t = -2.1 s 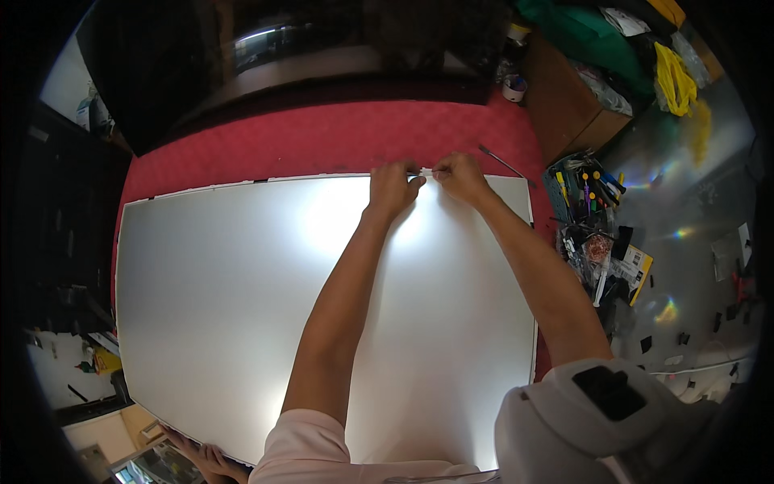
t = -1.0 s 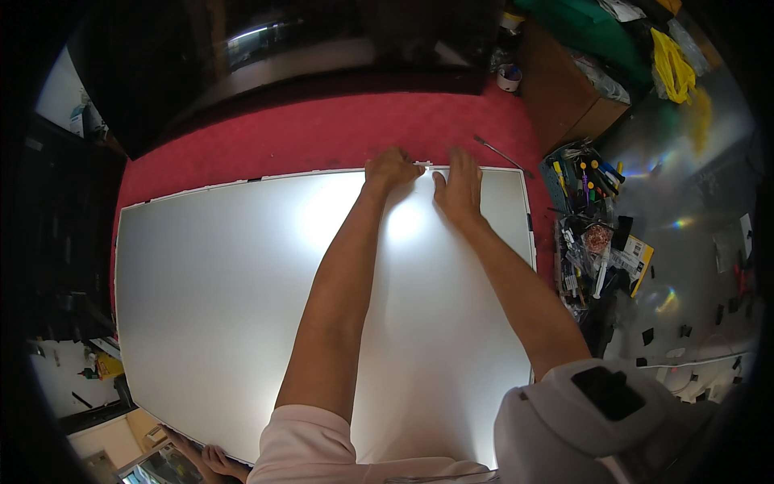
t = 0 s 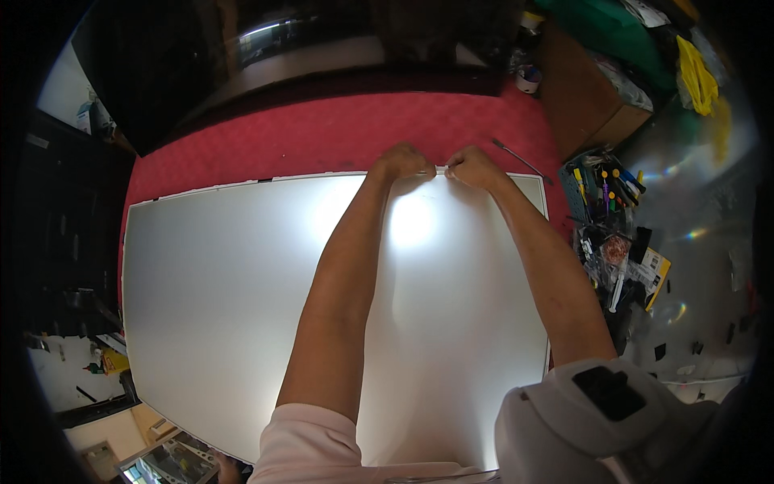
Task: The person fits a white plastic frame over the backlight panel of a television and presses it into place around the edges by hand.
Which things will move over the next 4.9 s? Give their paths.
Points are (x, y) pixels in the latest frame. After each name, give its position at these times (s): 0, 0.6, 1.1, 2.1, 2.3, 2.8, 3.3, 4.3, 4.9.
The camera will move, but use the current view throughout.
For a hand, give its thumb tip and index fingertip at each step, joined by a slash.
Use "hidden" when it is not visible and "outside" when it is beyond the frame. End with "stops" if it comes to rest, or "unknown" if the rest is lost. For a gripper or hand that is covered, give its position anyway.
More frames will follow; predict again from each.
small black tape strip: (451, 167) (449, 168) (448, 170) (452, 170) (447, 180) (456, 195) (456, 170) (449, 167) (447, 168)
right hand: (448, 174)/(449, 171) (448, 185)/(452, 169) (447, 183)/(449, 172) (453, 176)/(451, 169) (451, 181)/(446, 178) (459, 193)/(454, 190) (453, 175)/(454, 172) (447, 170)/(446, 165) (452, 165)/(453, 166)

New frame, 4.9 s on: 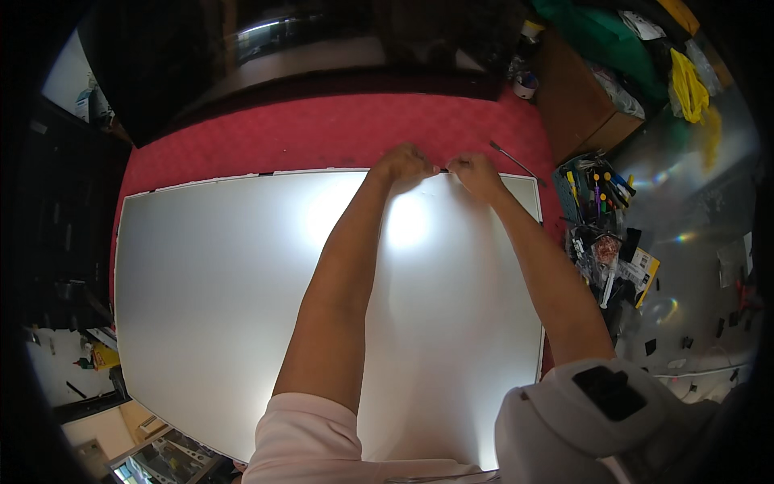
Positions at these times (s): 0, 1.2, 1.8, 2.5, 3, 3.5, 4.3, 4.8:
white translucent diffuser sheet: (335, 302) (372, 312) stops
left hand: (436, 172)/(425, 167) (511, 217)/(509, 183) (516, 236)/(521, 185) (524, 235)/(526, 186) (523, 229)/(526, 186) (525, 231)/(527, 188) (529, 235)/(529, 188) unknown
right hand: (448, 167)/(448, 169) (524, 235)/(521, 233) (521, 238)/(520, 229) (526, 237)/(524, 230) (534, 237)/(536, 237) (543, 239)/(540, 237) (535, 241)/(538, 239) (534, 237)/(541, 232)

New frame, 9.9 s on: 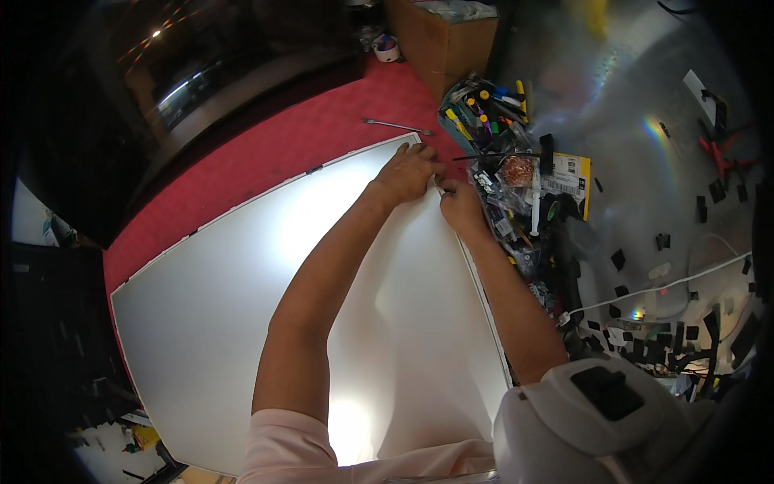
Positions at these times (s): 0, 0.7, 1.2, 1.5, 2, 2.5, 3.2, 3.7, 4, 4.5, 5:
left hand: (426, 180)/(436, 178) (434, 177)/(434, 173) (420, 178)/(420, 173) (415, 182)/(415, 176) (429, 182)/(432, 175) (425, 184)/(427, 176) (424, 187)/(433, 173) (421, 191)/(427, 178) unknown
right hand: (449, 195)/(441, 186) (440, 198)/(435, 188) (440, 199)/(439, 184) (438, 204)/(435, 189) (439, 203)/(430, 187) (446, 200)/(438, 185) (442, 200)/(432, 186) (435, 189)/(443, 177) (429, 183)/(433, 182) (434, 182)/(437, 180) (438, 180)/(437, 174)

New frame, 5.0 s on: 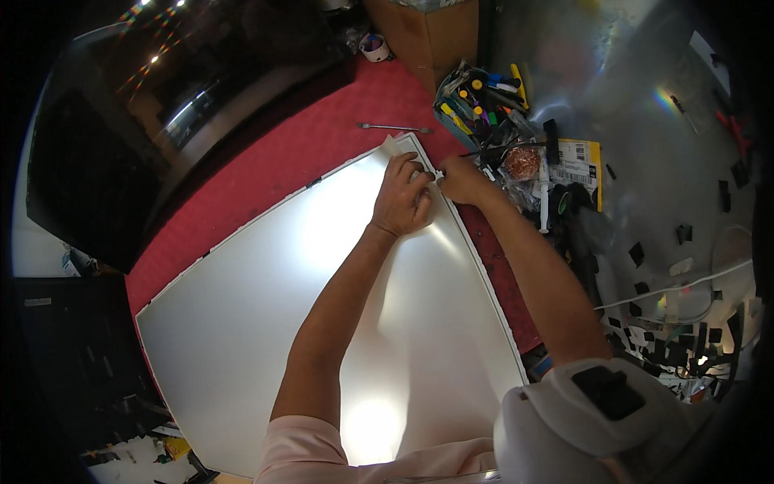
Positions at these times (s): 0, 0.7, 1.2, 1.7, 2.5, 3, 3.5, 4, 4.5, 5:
left hand: (425, 193)/(431, 177) (430, 177)/(415, 140) (433, 181)/(416, 132) (435, 183)/(424, 161) (442, 196)/(427, 160) (456, 217)/(418, 167) (485, 259)/(462, 219) (458, 382)/(452, 378) (390, 361)/(372, 333) (388, 356)/(367, 327)
right hand: (442, 179)/(442, 172) (435, 183)/(435, 184) (452, 177)/(446, 184) (447, 180)/(437, 178) (443, 176)/(437, 181) (435, 170)/(444, 185) (445, 180)/(444, 186) (363, 257)/(368, 219) (465, 265)/(480, 239) (497, 323)/(499, 313)

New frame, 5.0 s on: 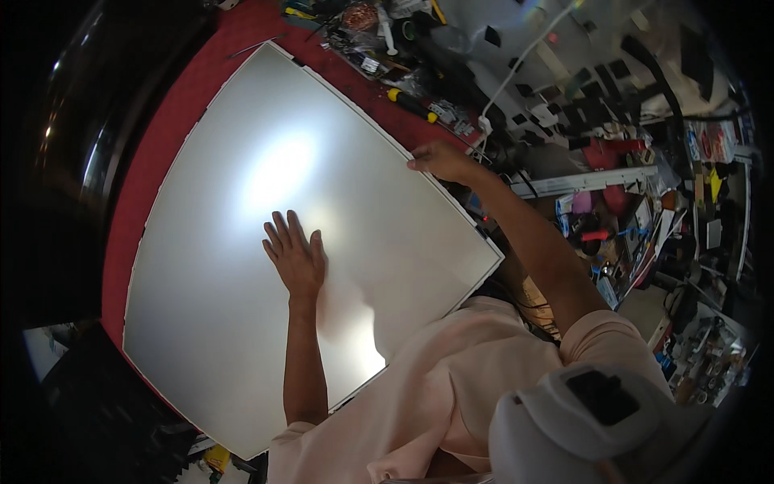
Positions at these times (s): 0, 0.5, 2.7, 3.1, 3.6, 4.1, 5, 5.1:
left hand: (316, 233)/(287, 214) (371, 233)/(354, 205) (262, 284)/(239, 272) (266, 284)/(242, 272) (200, 259)/(179, 256) (163, 233)/(148, 234) (156, 230)/(152, 230) (157, 229)/(153, 227)
right hand: (405, 163)/(408, 158) (467, 229)/(469, 222) (151, 221)/(155, 209) (155, 226)/(160, 220) (157, 219)/(159, 217) (153, 222)/(154, 223) stops

